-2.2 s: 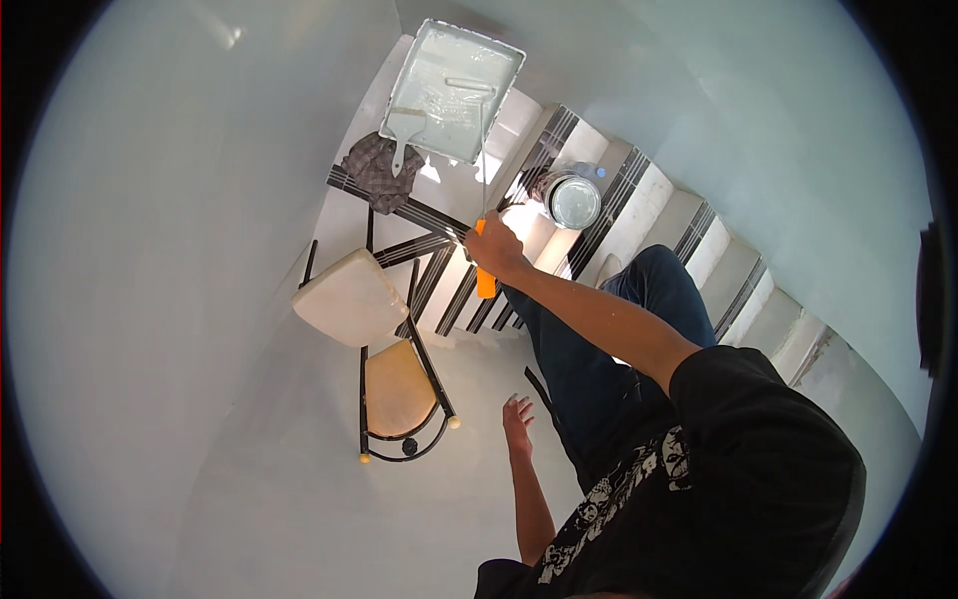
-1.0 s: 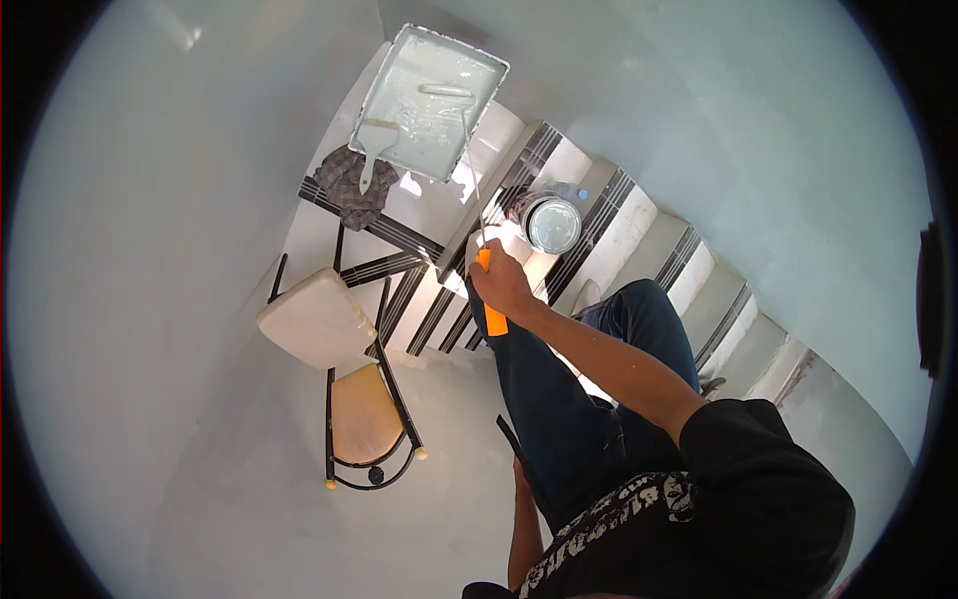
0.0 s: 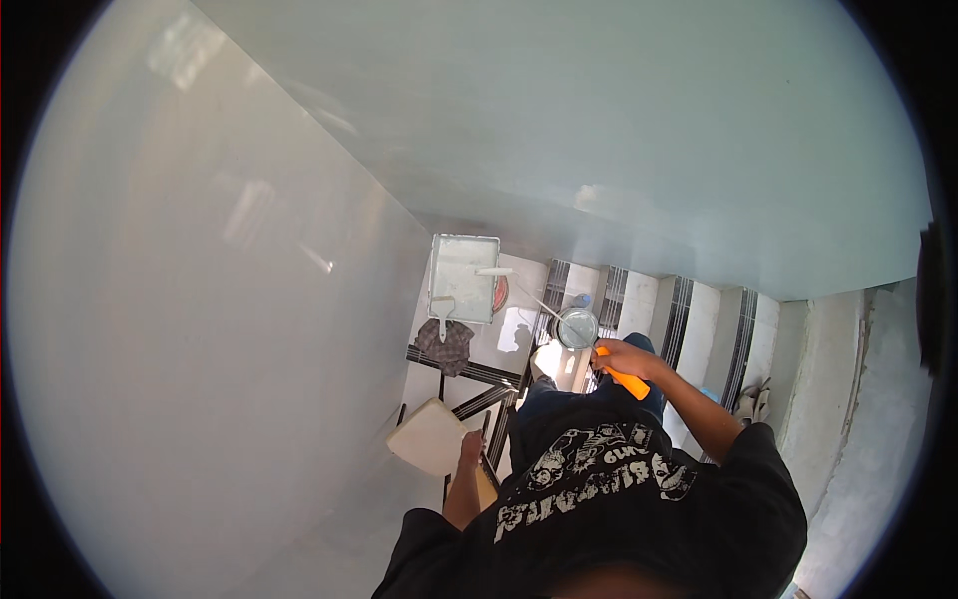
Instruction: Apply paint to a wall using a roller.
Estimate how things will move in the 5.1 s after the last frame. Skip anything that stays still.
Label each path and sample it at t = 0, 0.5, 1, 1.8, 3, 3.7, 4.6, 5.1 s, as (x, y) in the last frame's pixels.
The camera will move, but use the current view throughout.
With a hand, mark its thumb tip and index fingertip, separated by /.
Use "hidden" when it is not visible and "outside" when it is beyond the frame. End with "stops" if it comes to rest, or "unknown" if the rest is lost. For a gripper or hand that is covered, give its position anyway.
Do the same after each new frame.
long paint roller with orange handle: (566, 323) (674, 348) (733, 352) (777, 351) (755, 329) (820, 258) (706, 273) (708, 311)
left hand: (482, 428)/(480, 431) (509, 369)/(502, 374) (527, 333)/(522, 333) (516, 356)/(511, 354) (545, 327)/(534, 329) (532, 335)/(519, 339) (535, 338)/(521, 337) (536, 339)/(527, 341)
right hand: (595, 368)/(595, 363) (679, 417)/(681, 409) (707, 440)/(715, 432) (764, 404)/(766, 396) (715, 415)/(718, 411) (770, 336)/(767, 339) (666, 343)/(664, 347) (674, 386)/(661, 391)

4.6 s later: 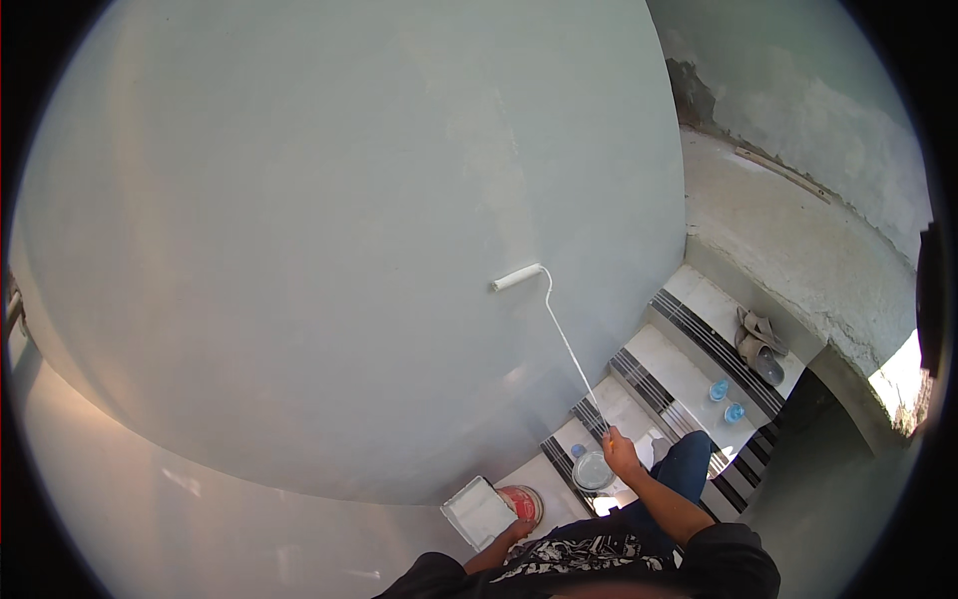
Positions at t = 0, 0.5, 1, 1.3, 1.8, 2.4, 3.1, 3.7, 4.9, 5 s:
long paint roller with orange handle: (576, 364) (583, 396) (580, 404) (616, 395) (671, 263) (650, 263) (624, 306) (599, 334) (576, 361) (574, 358)
left hand: (540, 517)/(536, 523) (547, 515)/(546, 520) (542, 512)/(542, 515) (541, 515)/(540, 519) (564, 508)/(563, 513) (556, 521)/(554, 525) (551, 516)/(553, 519) (553, 510)/(554, 514) (556, 531)/(557, 534) (550, 530)/(553, 534)
right hand: (605, 435)/(610, 436) (610, 468)/(610, 479) (603, 476)/(600, 489) (650, 459)/(654, 471) (740, 298)/(747, 283) (722, 299)/(734, 291) (680, 340)/(691, 338) (644, 365)/(659, 364) (598, 381)/(619, 377) (598, 378)/(618, 375)

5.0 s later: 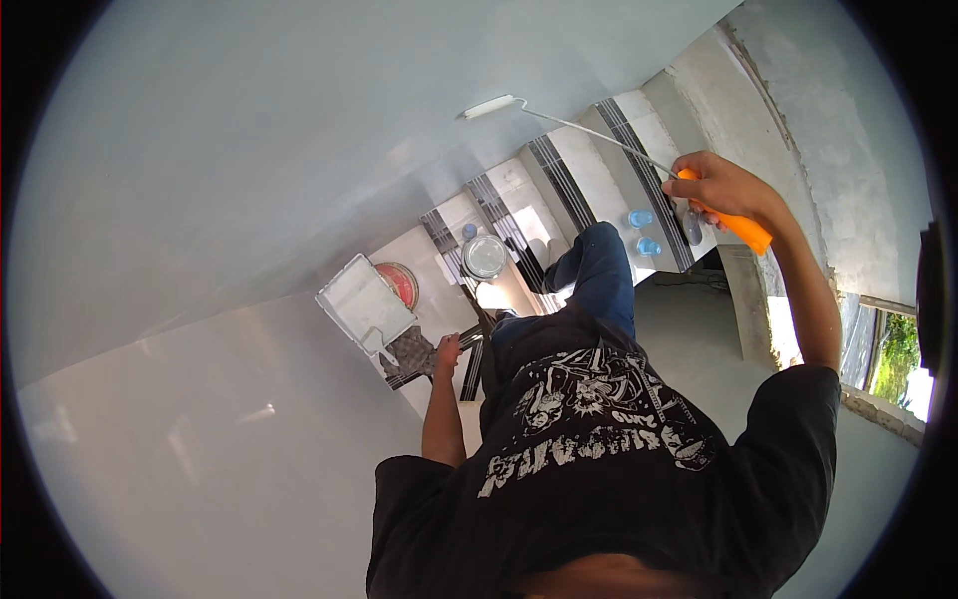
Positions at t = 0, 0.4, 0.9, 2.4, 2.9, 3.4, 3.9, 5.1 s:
long paint roller with orange handle: (632, 150) (687, 151) (702, 138) (691, 148) (539, 193) (603, 184) (641, 150) (538, 177)
left hand: (457, 333)/(456, 336) (463, 347)/(462, 351) (455, 338)/(455, 341) (454, 349)/(453, 350) (450, 349)/(450, 350) (463, 359)/(466, 361) (448, 355)/(449, 357) (472, 363)/(475, 366)
right hand: (667, 190)/(681, 196) (741, 228)/(747, 227) (783, 244)/(790, 248) (778, 241)/(777, 252) (577, 219)/(605, 232) (663, 232)/(679, 251) (748, 198)/(746, 234) (566, 170)/(605, 202)

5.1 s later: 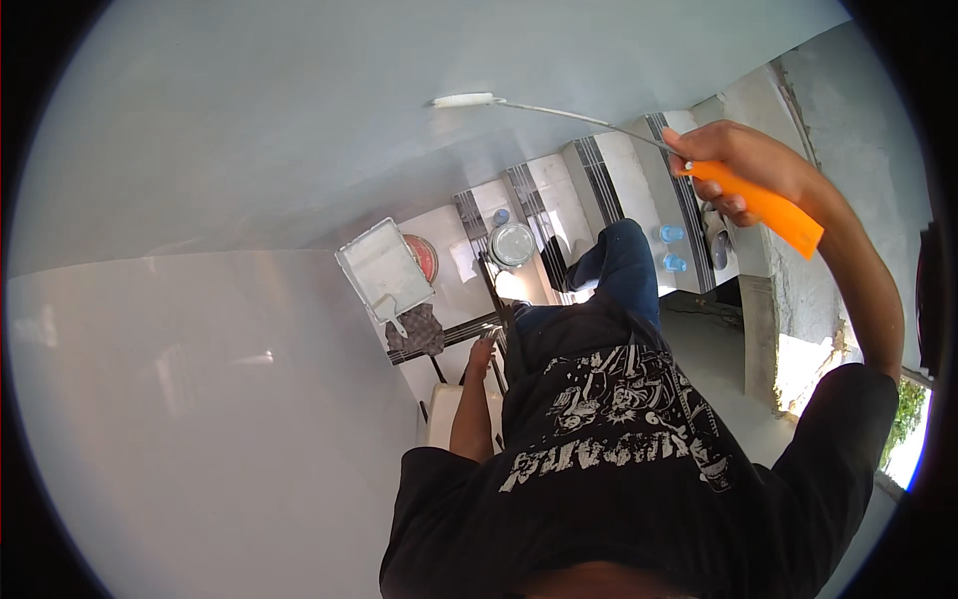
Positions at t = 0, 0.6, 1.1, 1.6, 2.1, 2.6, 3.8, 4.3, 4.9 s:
long paint roller with orange handle: (636, 136) (776, 77) (516, 173) (542, 232) (590, 238) (706, 196) (788, 76) hidden outside
left hand: (492, 338)/(493, 341) (488, 342)/(489, 344) (473, 322)/(473, 321) (469, 322)/(469, 323) (438, 299)/(434, 301) (547, 126)/(542, 108) unknown
right hand: (665, 134)/(690, 175) (851, 109)/(848, 146) (521, 172)/(537, 194) (542, 245)/(548, 264) (587, 252)/(582, 260) (705, 241)/(696, 241) (811, 194)/(803, 185) (810, 65)/(802, 66) (753, 83)/(736, 89)

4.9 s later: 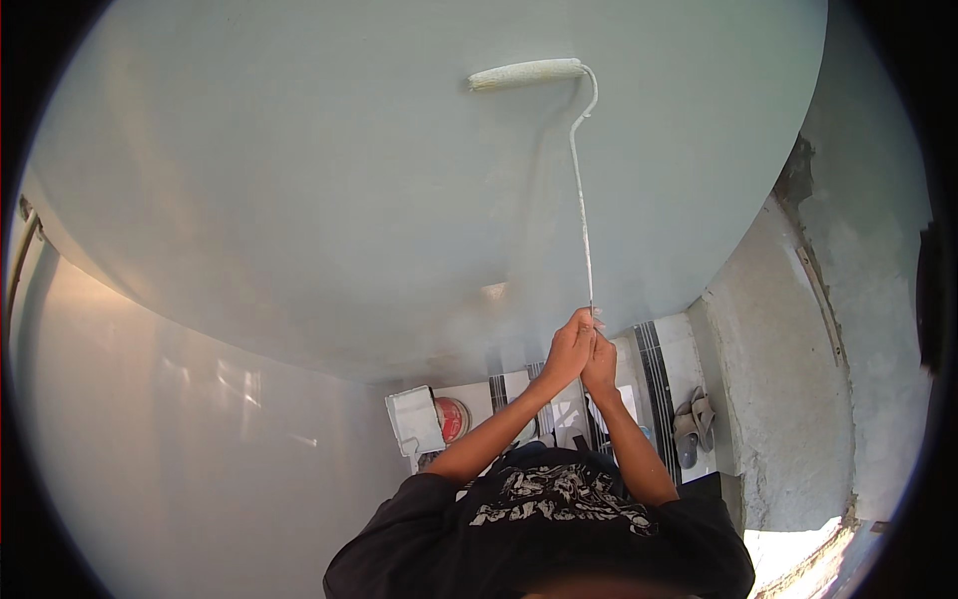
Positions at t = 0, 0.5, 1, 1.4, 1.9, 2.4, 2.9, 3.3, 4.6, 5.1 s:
long paint roller with orange handle: (584, 225) (587, 348) (588, 212) (583, 304) (587, 371) (574, 202) (586, 318) (580, 233) (533, 153) (537, 102)
left hand: (585, 318)/(592, 314) (597, 397)/(599, 413) (589, 291)/(594, 312) (588, 359)/(591, 375) (600, 413)/(602, 428) (587, 294)/(591, 313) (590, 376)/(593, 388) (582, 320)/(586, 337) (545, 267)/(550, 291) (544, 216)/(550, 251)
right hand: (588, 332)/(580, 338) (594, 413)/(591, 425) (571, 324)/(574, 333) (579, 380)/(580, 387) (595, 430)/(594, 440) (577, 317)/(577, 328) (585, 395)/(586, 398) (567, 349)/(572, 354) (543, 300)/(541, 311) (544, 258)/(535, 278)

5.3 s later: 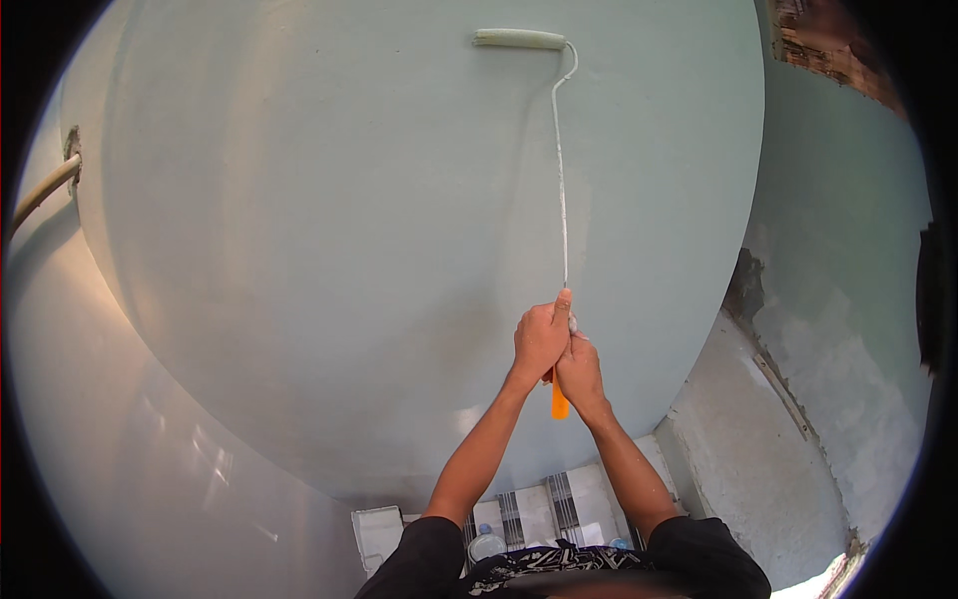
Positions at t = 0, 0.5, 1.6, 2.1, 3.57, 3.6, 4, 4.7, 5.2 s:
long paint roller with orange handle: (564, 222) (549, 423) (555, 410) (552, 475) (600, 392) (607, 401) (592, 468) (527, 527) (519, 518)
left hand: (566, 295)/(564, 330) (556, 475)/(555, 488) (550, 467)/(550, 478) (554, 514)/(555, 527) (545, 483)/(539, 473) (537, 495)/(530, 487) (456, 535)/(457, 555) outside outside
right hand: (562, 334)/(552, 354) (556, 495)/(553, 503) (538, 499)/(544, 501) (546, 542)/(553, 545) (606, 479)/(606, 489) (613, 489)/(615, 499) (617, 530)/(630, 536) (543, 529)/(560, 530) (555, 497)/(555, 501)

